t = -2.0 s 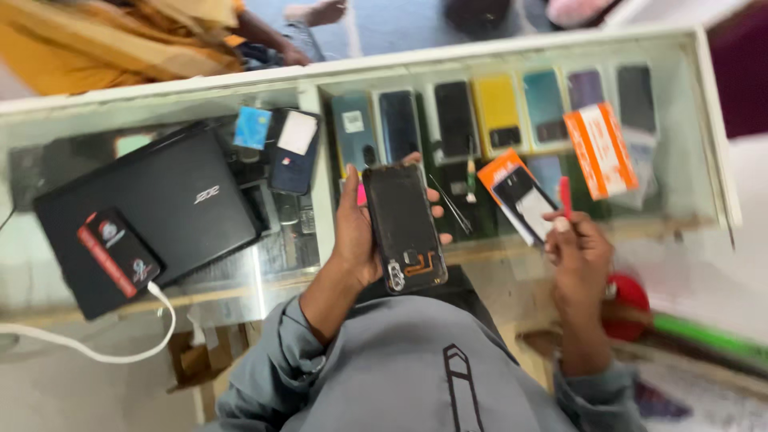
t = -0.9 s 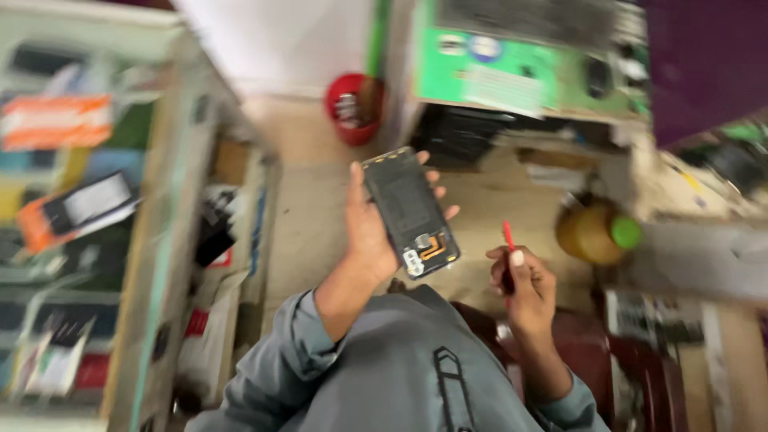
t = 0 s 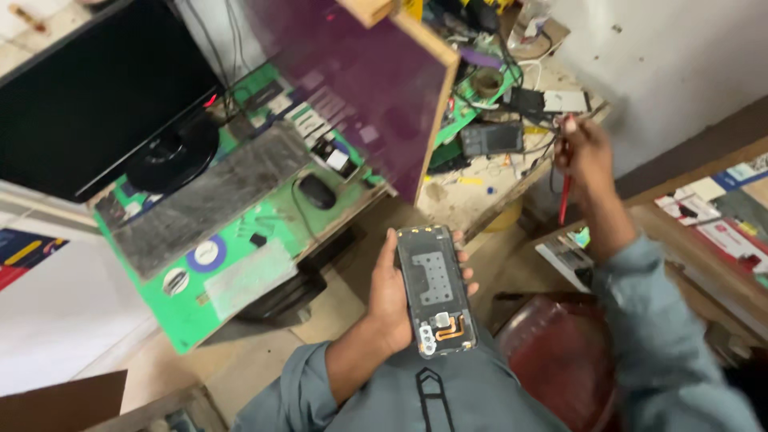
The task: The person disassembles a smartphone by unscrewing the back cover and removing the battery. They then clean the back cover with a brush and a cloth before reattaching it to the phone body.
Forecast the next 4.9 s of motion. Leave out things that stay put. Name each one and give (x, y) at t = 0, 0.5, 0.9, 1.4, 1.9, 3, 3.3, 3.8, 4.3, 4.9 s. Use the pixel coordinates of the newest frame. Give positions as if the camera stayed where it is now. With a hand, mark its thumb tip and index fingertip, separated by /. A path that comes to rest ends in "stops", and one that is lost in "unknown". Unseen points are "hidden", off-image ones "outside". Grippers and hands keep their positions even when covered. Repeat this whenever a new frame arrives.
black phone back cover: (436, 290) (507, 225) (514, 223) (521, 220) (454, 269) outside outside outside outside outside
red toothbrush: (566, 180) (597, 1) hidden hidden hidden outside outside outside outside outside
left hand: (389, 226)/(458, 234) (444, 186)/(504, 169) (444, 199)/(497, 171) (450, 200)/(503, 167) (381, 282)/(418, 222) outside outside outside outside outside
right hand: (564, 105)/(552, 113) outside outside outside unknown

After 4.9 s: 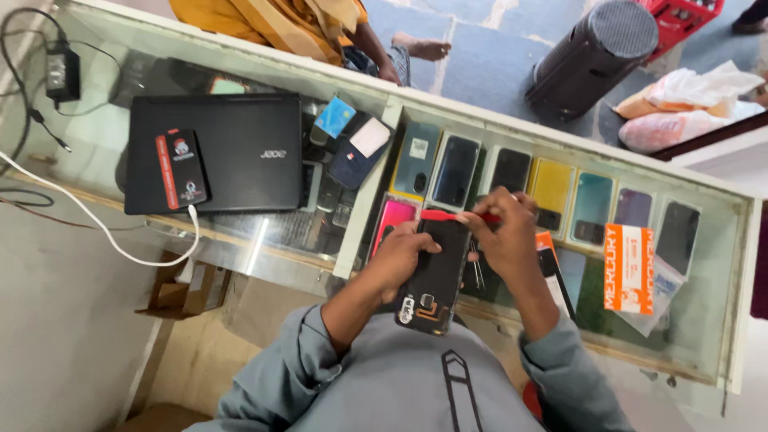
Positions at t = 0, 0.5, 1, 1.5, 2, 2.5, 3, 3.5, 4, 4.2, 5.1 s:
black phone back cover: (434, 272) (427, 268) (426, 257) (434, 255) (431, 242) (429, 248) (439, 247) (432, 238) (436, 250) (433, 245) (421, 252)
red toothbrush: (475, 218) (477, 215) (481, 207) (477, 202) (471, 221) (472, 228) (472, 210) (474, 224) (477, 206) (554, 203) outside
left hand: (433, 248)/(460, 230) (426, 245)/(453, 225) (422, 236)/(453, 218) (428, 234)/(452, 213) (424, 224)/(441, 208) (423, 230)/(441, 210) (426, 226)/(442, 213) (422, 221)/(435, 200) (427, 226)/(442, 208) (423, 226)/(444, 201) (411, 234)/(434, 203)
right hand: (463, 214)/(482, 212) (458, 210)/(474, 210) (463, 203)/(482, 205) (472, 195)/(490, 204) (467, 210)/(479, 221) (464, 215)/(478, 228) (463, 199)/(479, 210) (462, 206)/(479, 219) (471, 199)/(485, 206) (554, 194)/(539, 198) outside

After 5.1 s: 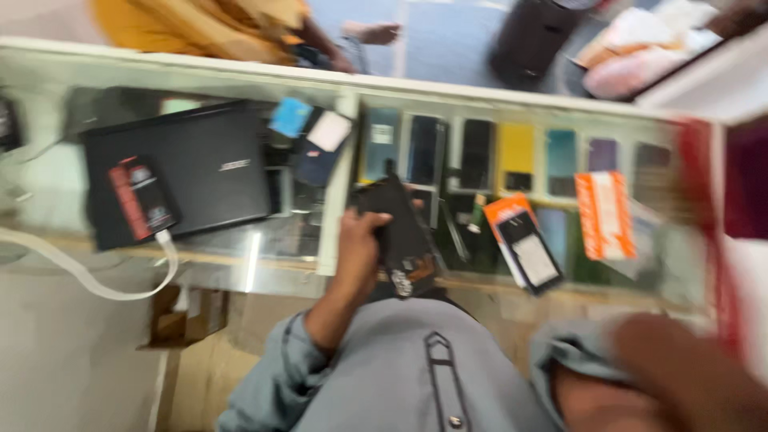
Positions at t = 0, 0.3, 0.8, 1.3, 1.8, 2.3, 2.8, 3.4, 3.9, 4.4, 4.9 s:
black phone back cover: (397, 235) (401, 236) (408, 240) (411, 245) (414, 265) (416, 277) (407, 261) (420, 193) (415, 224) (421, 234) (423, 233)
red toothbrush: (718, 258) (617, 250) (452, 202) (456, 192) (448, 200) (433, 210) (483, 133) (490, 185) (482, 196) (446, 208) (461, 211)
left hand: (384, 219)/(401, 184) (386, 220)/(401, 186) (403, 219)/(405, 197) (411, 224)/(415, 204) (424, 250)/(432, 229) (425, 271)/(437, 241) (417, 255)/(428, 225) (365, 187)/(389, 184) (378, 197)/(390, 199) (390, 203)/(399, 211) (393, 206)/(402, 215)
right hand: outside (745, 268)/(623, 307) (446, 203)/(456, 204) (442, 200)/(455, 203) (440, 211)/(455, 196) (428, 216)/(441, 196) (467, 145)/(481, 131) (465, 188)/(466, 180) (480, 194)/(475, 191) (443, 206)/(453, 204) (450, 212)/(460, 206)

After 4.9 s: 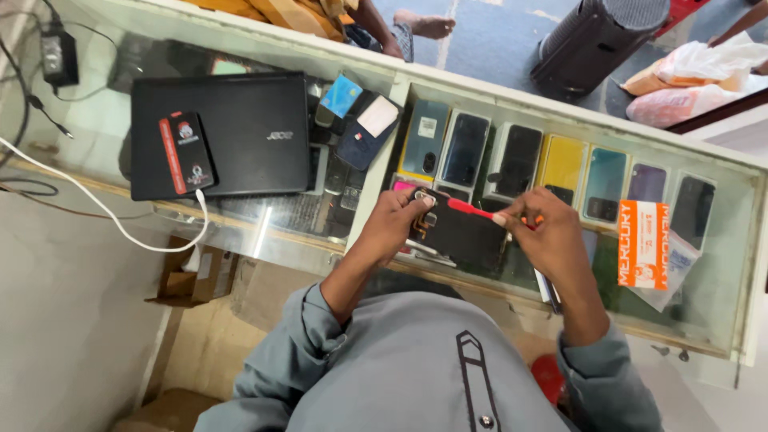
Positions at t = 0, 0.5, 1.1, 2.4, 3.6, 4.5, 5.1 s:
black phone back cover: (456, 233) (464, 230) (454, 217) (448, 195) (463, 212) (457, 217) (449, 217)
red toothbrush: (500, 217) (490, 211) (507, 210) (507, 203) (492, 212) (531, 201) (499, 200)
left hand: (430, 202)/(437, 212) (432, 198)/(440, 206) (422, 192)/(432, 208) (414, 188)/(428, 183) (424, 196)/(439, 196) (420, 197)/(436, 195) (411, 200)/(422, 204)
right hand: (489, 216)/(500, 212) (495, 213)/(509, 207) (495, 208)/(511, 205) (492, 204)/(502, 208) (496, 205)/(516, 207) (512, 197)/(535, 197) (493, 197)/(519, 195)

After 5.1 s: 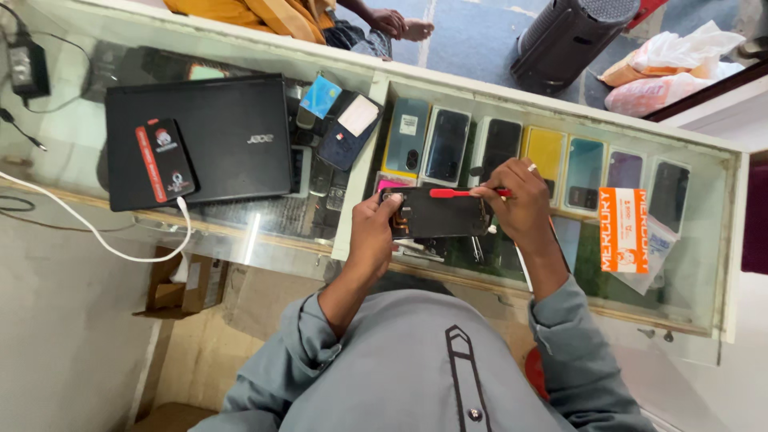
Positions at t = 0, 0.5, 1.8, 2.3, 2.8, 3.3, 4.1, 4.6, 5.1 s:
black phone back cover: (434, 212) (420, 205) (415, 262) (418, 265) (423, 265) (410, 250) (408, 249) (412, 244) (412, 240)
red toothbrush: (482, 193) (541, 181) (493, 201) (461, 219) (460, 216) (500, 199) (482, 190) (544, 180) (463, 208)
left hand: (396, 197)/(407, 201) (384, 192)/(398, 192) (419, 233)/(434, 213) (420, 234)/(431, 215) (426, 234)/(435, 221) (407, 221)/(417, 211) (406, 219)/(417, 204) (405, 193)/(422, 205) (409, 195)/(419, 209)
right hand: (476, 190)/(501, 187) (536, 169)/(537, 171) (483, 197)/(474, 205) (444, 215)/(459, 215) (452, 215)/(465, 217) (490, 193)/(496, 202) (480, 188)/(485, 196) (555, 159)/(533, 173) (459, 196)/(464, 223)

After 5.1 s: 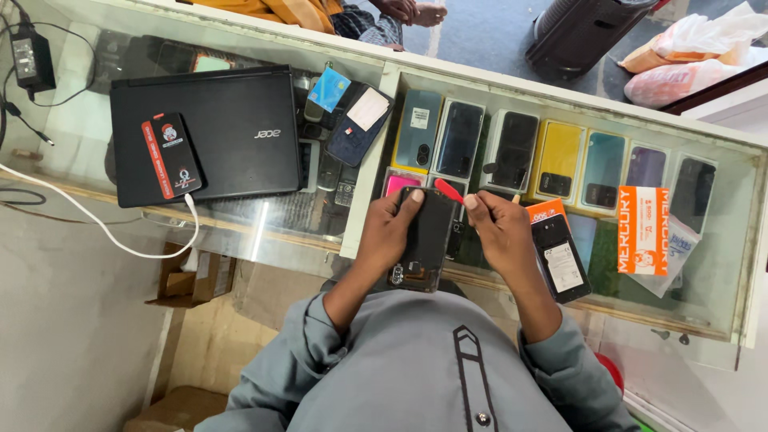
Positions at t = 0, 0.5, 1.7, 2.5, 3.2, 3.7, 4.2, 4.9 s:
black phone back cover: (422, 240) (428, 237) (427, 238) (422, 252) (435, 268) (436, 267) (428, 265) (423, 255)
red toothbrush: (475, 208) (474, 212) (467, 218) (479, 222) (472, 219) (479, 213) (465, 238) (469, 248)
left hand: (420, 194)/(430, 207) (428, 205)/(435, 198) (431, 210)/(434, 202) (413, 197)/(426, 210) (422, 215)/(438, 205) (422, 218)/(437, 203) (413, 215)/(426, 200) (404, 208)/(413, 191)
right hand: (471, 196)/(476, 223) (469, 203)/(467, 227) (462, 207)/(471, 216) (473, 206)/(482, 213) (455, 212)/(468, 215) (461, 209)/(478, 212) (454, 224)/(468, 233) (459, 239)/(474, 245)

